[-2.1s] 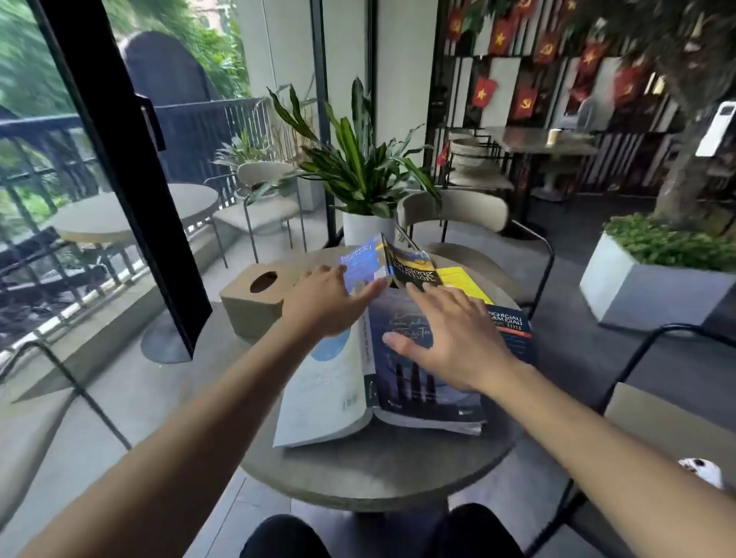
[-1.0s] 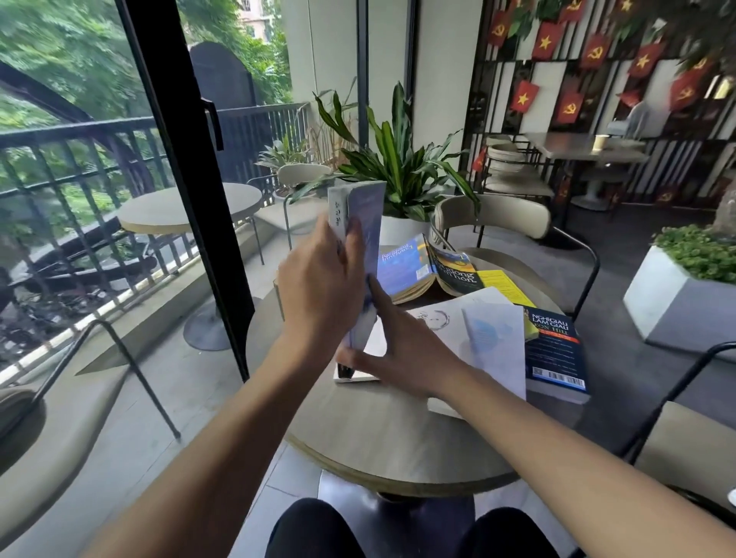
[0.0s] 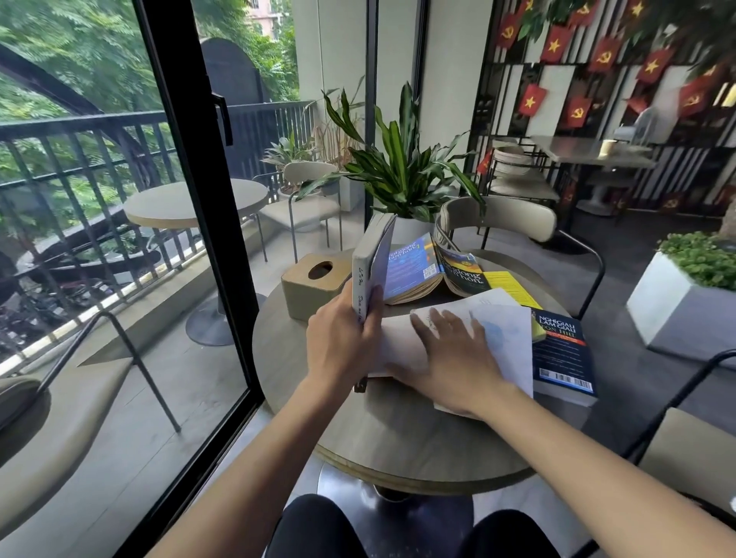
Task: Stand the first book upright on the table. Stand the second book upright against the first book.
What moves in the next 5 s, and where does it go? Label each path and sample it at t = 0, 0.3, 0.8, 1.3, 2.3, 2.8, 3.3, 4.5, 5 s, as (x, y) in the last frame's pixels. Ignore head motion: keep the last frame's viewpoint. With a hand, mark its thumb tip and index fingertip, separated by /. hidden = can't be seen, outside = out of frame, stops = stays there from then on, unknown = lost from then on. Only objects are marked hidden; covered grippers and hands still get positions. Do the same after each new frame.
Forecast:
paperback with dark front and pale back cover: (370, 288) (366, 284) (362, 271) (376, 288) (385, 293) (387, 290) (387, 288) stops
thin white book with a sketch on the cover: (408, 339) (422, 340) (416, 324) (418, 304) (396, 293) (397, 290) (398, 288) stops
pale lavender book with barcode: (500, 339) (500, 339) (500, 339) (500, 339) (500, 339) (487, 360) (471, 337) (420, 295) (412, 295)
left hand: (377, 286)/(361, 304) (373, 289)/(360, 308) (364, 279)/(357, 300) (399, 314)/(372, 286) (397, 342)/(376, 286) (394, 343)/(375, 290) (396, 339)/(375, 289) (451, 336)/(379, 279) (422, 332)/(375, 278)
right hand: (387, 360)/(414, 308) (424, 346)/(470, 322) (447, 297)/(451, 307) (422, 214)/(421, 216) (394, 263)/(408, 225) (456, 342)/(530, 313) (484, 284)/(509, 280) (371, 285)/(396, 216) (396, 260)/(399, 232)

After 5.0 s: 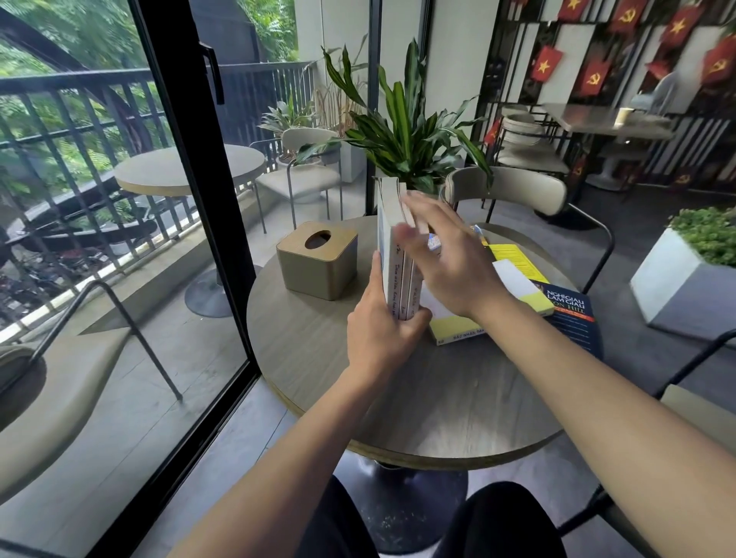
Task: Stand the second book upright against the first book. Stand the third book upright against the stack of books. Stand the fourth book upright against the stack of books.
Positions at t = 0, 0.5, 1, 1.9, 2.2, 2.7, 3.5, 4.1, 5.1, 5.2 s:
thin white book with a sketch on the cover: (405, 259) (408, 256) (409, 256) (413, 261) (417, 251) (416, 251) (414, 251) (400, 250) stops
pale lavender book with barcode: (415, 265) (420, 259) (421, 258) (424, 266) (430, 254) (428, 253) (426, 253) (412, 251) stops
white and pale yellow book: (485, 301) (475, 299) (468, 281) (435, 269) (437, 267) (439, 256) (437, 257) (424, 254) stops
blue book with yellow and black front: (449, 237) (449, 237) (449, 237) hidden hidden hidden hidden (455, 236) (452, 203) (461, 207)
left hand: (425, 305)/(375, 248) (427, 305)/(375, 246) (426, 305)/(377, 246) (459, 313)/(380, 244) (450, 307)/(383, 250) (439, 299)/(380, 247) (438, 295)/(378, 251) (429, 297)/(371, 257) stops
right hand: (399, 226)/(402, 196) (466, 295)/(532, 277) (475, 263)/(512, 249) (407, 217)/(423, 171) (384, 251)/(411, 187) (445, 179)/(428, 199) (432, 227)/(438, 227) (423, 237)/(444, 233) (473, 219)/(486, 208) (476, 231)/(488, 222)

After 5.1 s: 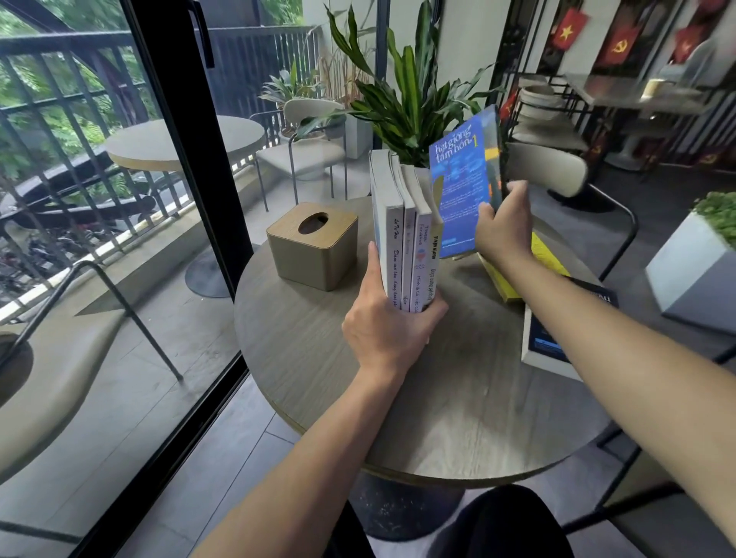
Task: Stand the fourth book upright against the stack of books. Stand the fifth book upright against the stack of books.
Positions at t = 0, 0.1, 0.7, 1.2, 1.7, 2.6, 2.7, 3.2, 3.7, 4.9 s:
paperback with dark front and pale back cover: (390, 236) (391, 235) (393, 239) (402, 236) (404, 228) stops
blue book with yellow and black front: (466, 184) (476, 189) (477, 233) (458, 237) (460, 232) (458, 235) stops
dark navy book with red stripe: (566, 328) (566, 328) (566, 328) (566, 328) (566, 328) (566, 328) (604, 345) (589, 321) (540, 287) (496, 272)
left hand: (438, 294)/(375, 242) (439, 293)/(374, 240) (451, 281)/(380, 239) (478, 252)/(385, 180) (474, 244)/(398, 192) (469, 245)/(402, 196) (469, 245)/(402, 196) (469, 245)/(403, 198) (471, 245)/(410, 198) (470, 258)/(388, 182)
right hand: (489, 202)/(504, 190) (492, 217)/(506, 206) (457, 297)/(472, 252) (393, 327)/(421, 259) (391, 317)/(421, 246) (521, 299)/(572, 281) (520, 299)/(576, 286) (551, 276)/(594, 286) (498, 263)/(535, 246) (413, 327)/(444, 250)

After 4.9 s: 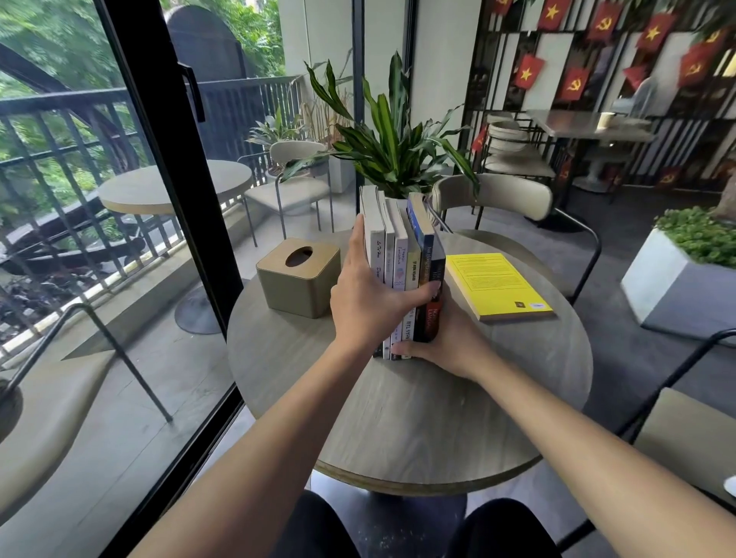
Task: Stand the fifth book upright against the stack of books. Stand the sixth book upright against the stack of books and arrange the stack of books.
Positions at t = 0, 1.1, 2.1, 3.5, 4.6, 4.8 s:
bright yellow book: (497, 284) (497, 284) (495, 283) (452, 274) stops
left hand: (437, 280)/(362, 218) (438, 279)/(361, 220) (438, 279)/(363, 227) (443, 291)/(373, 235) (414, 323)/(370, 235) (411, 331)/(371, 244)
right hand: (393, 345)/(417, 274) (451, 301)/(493, 280) (521, 287)/(535, 292) (396, 344)/(420, 275) stops

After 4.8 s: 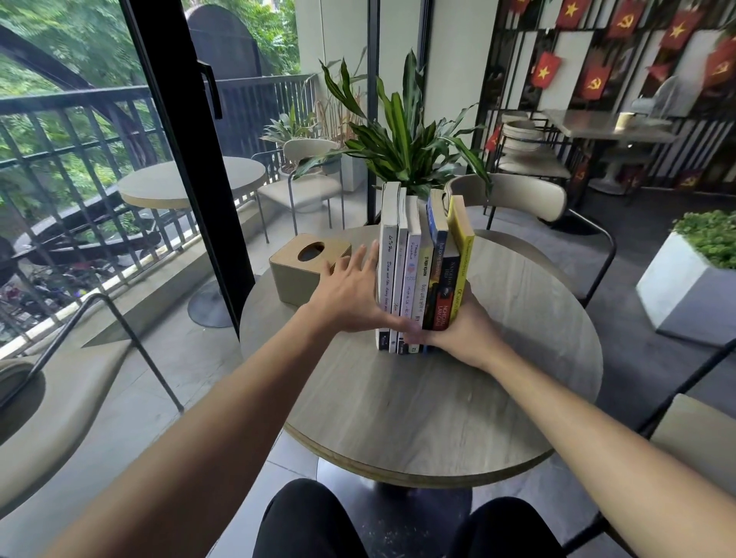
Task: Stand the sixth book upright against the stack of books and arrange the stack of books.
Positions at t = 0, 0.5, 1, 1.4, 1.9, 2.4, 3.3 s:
tan tissue box with wooden lid: (306, 270) (312, 280) (323, 282) (336, 283) stops
left hand: (420, 327)/(382, 241) (420, 327)/(390, 246) (412, 323)/(379, 250) (413, 320)/(384, 266) (413, 328)/(382, 262) (418, 329)/(384, 261) (421, 324)/(392, 266)

